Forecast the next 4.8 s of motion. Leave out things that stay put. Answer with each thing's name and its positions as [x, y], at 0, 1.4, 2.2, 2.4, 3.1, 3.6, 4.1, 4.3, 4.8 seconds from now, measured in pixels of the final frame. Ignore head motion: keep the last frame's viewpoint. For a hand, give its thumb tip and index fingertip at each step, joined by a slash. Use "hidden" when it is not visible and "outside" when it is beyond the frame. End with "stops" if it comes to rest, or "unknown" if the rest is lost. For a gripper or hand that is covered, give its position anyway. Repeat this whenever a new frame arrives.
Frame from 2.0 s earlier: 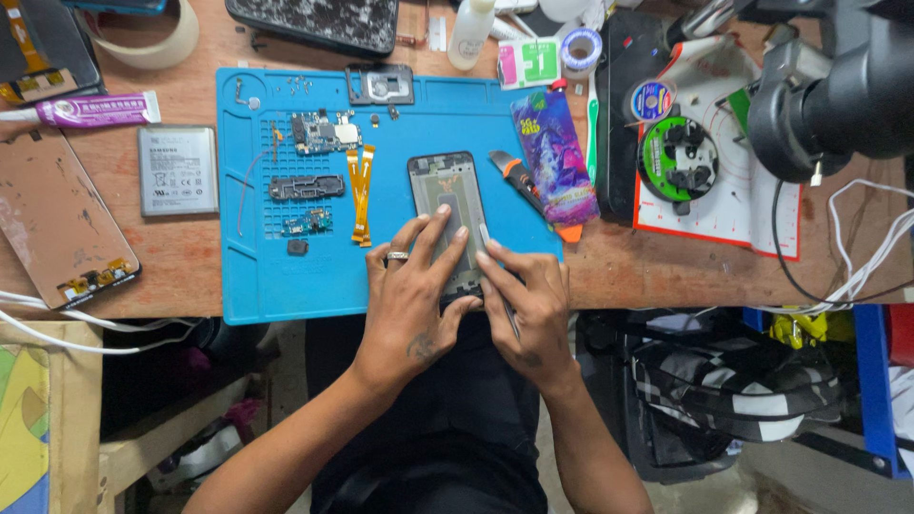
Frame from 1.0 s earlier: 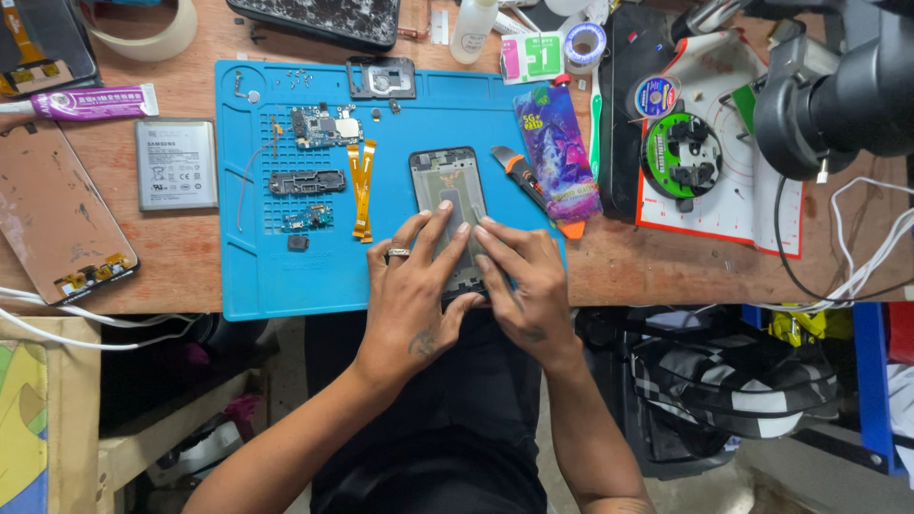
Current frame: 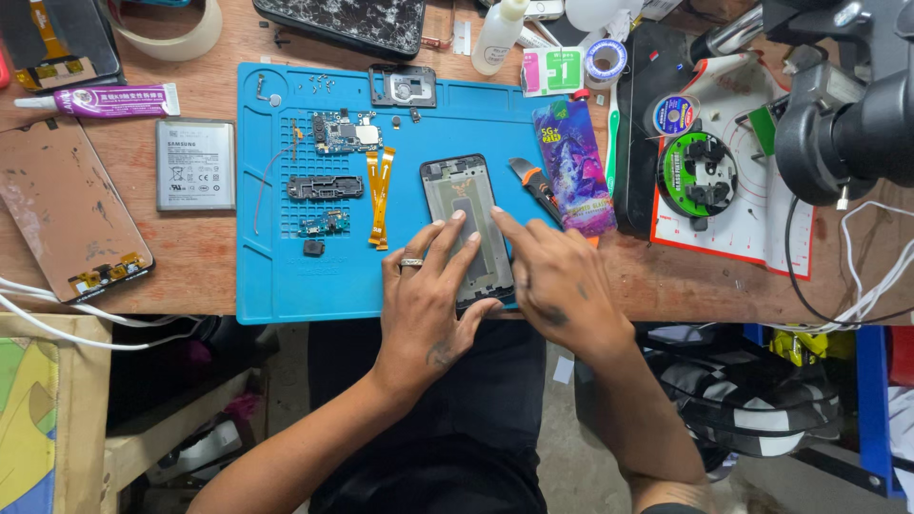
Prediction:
thin metal scraper tool: hidden [541, 277] [538, 289] [538, 299] [570, 273] hidden hidden hidden hidden
left hand: [495, 310]/[474, 238] [499, 309]/[473, 245] [500, 307]/[473, 243] [500, 306]/[474, 239] [503, 306]/[476, 241] stops
right hand: [520, 255]/[498, 207] [526, 259]/[502, 217] [522, 269]/[502, 238] [521, 278]/[499, 253] [555, 282]/[572, 245] [528, 288]/[520, 251] [530, 291]/[522, 254] stops

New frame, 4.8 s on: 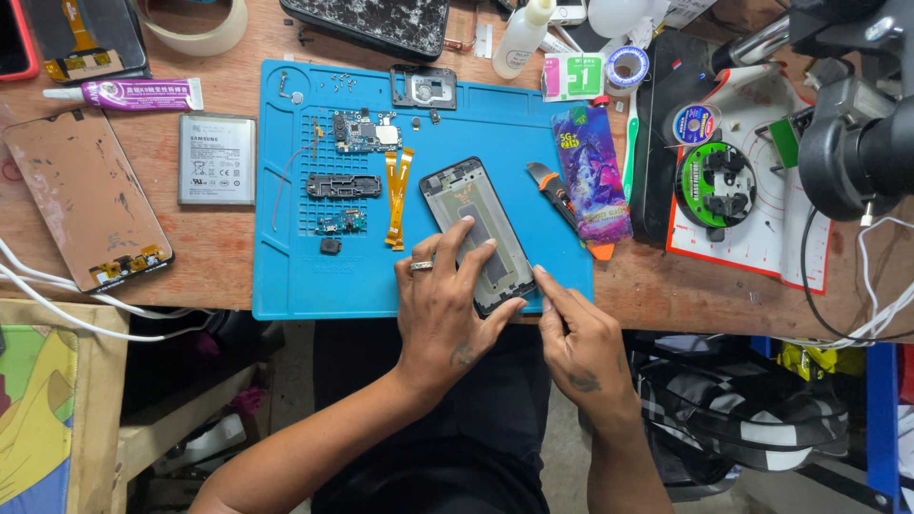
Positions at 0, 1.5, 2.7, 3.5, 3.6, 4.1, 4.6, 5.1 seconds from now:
grey phone mid-frame: [480, 236] [478, 236] [473, 233] [476, 237] [480, 244] [473, 260] [445, 269] [447, 266]
thin metal scraper tool: hidden hidden hidden [514, 193] [526, 206] [587, 270] [585, 286] [565, 298]
left hand: [519, 309]/[487, 246] [515, 310]/[488, 245] [512, 309]/[483, 246] [506, 320]/[491, 257] [494, 327]/[486, 275] [528, 276]/[496, 212] [482, 306]/[495, 267] [495, 281]/[483, 244]
right hand: [545, 299]/[535, 263] [508, 214]/[497, 186] [503, 196]/[490, 167] [505, 194]/[491, 167] [522, 210]/[514, 175] [586, 263]/[580, 221] [570, 266]/[558, 242] [536, 272]/[546, 272]

